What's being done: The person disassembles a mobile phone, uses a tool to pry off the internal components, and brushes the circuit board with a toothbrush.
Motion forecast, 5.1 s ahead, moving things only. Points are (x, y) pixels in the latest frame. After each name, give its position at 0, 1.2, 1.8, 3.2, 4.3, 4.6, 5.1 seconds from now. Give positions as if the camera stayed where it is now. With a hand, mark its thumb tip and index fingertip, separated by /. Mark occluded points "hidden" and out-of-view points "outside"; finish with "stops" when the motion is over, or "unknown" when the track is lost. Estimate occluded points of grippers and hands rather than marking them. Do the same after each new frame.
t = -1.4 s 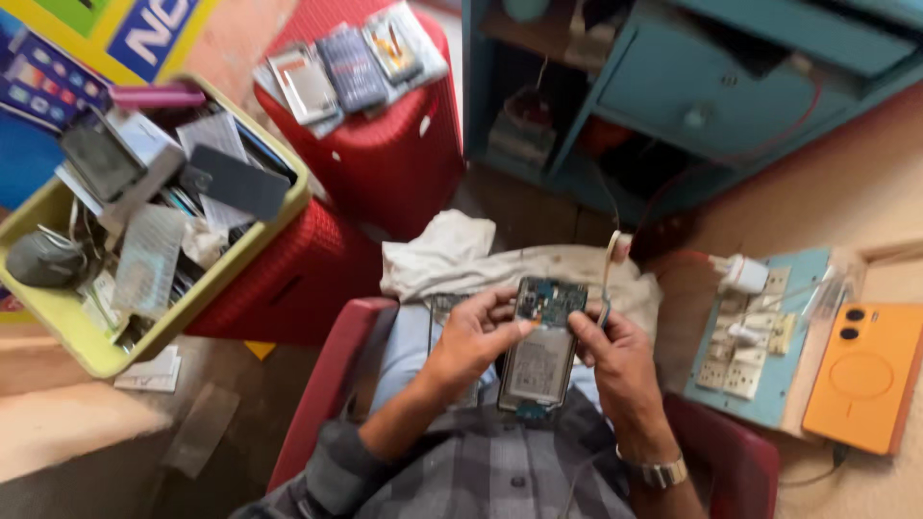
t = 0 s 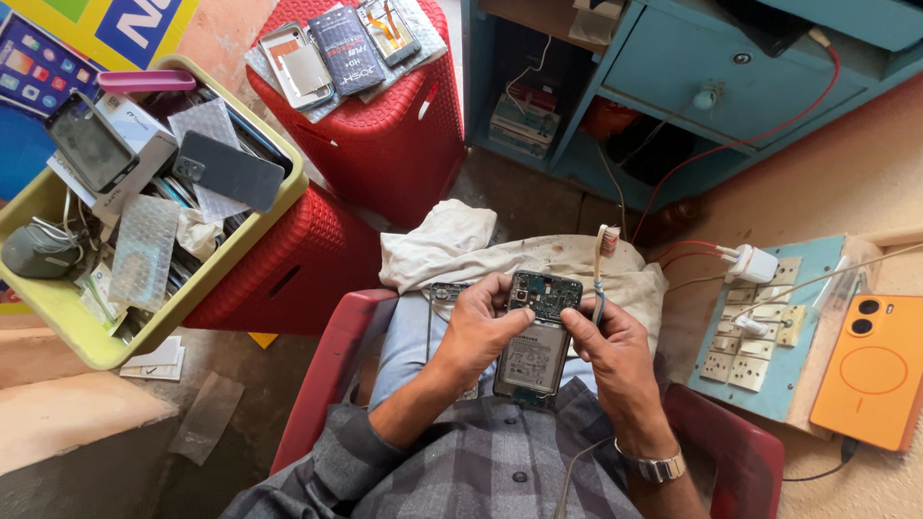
right hand: (569, 316)/(567, 309) (570, 314)/(566, 309) (578, 311)/(575, 309) (566, 319)/(563, 317) (576, 314)/(572, 309) (580, 311)/(570, 312) (588, 310)/(581, 291)

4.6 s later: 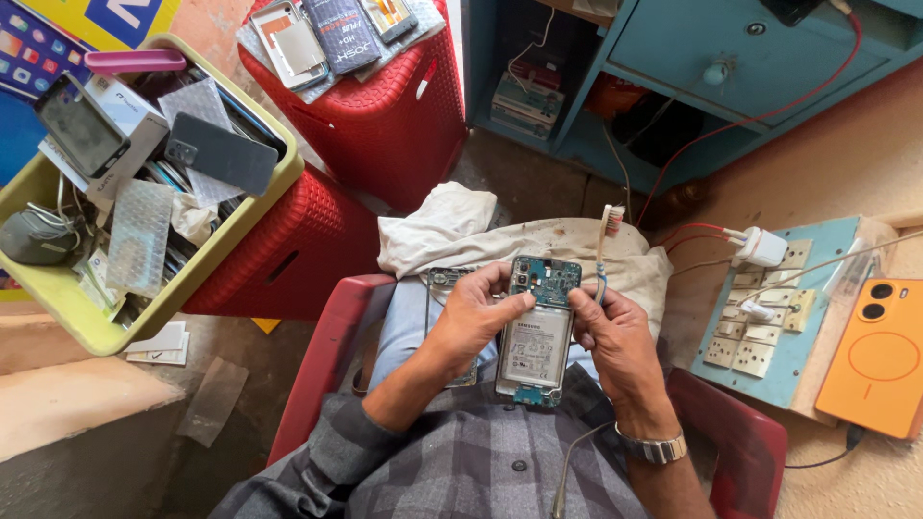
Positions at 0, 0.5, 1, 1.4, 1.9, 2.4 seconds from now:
opened smartphone with exposed circuit board and battery: (538, 330) (540, 335) (540, 343) stops
left hand: (532, 298)/(538, 279) (531, 303)/(530, 261) (536, 314)/(536, 257) (537, 316)/(542, 257) (535, 319)/(541, 268) (535, 328)/(541, 270)
right hand: (579, 296)/(569, 296) (587, 294)/(580, 275) (579, 297)/(581, 272) (583, 300)/(582, 278) (578, 304)/(583, 277) (574, 308)/(583, 286)

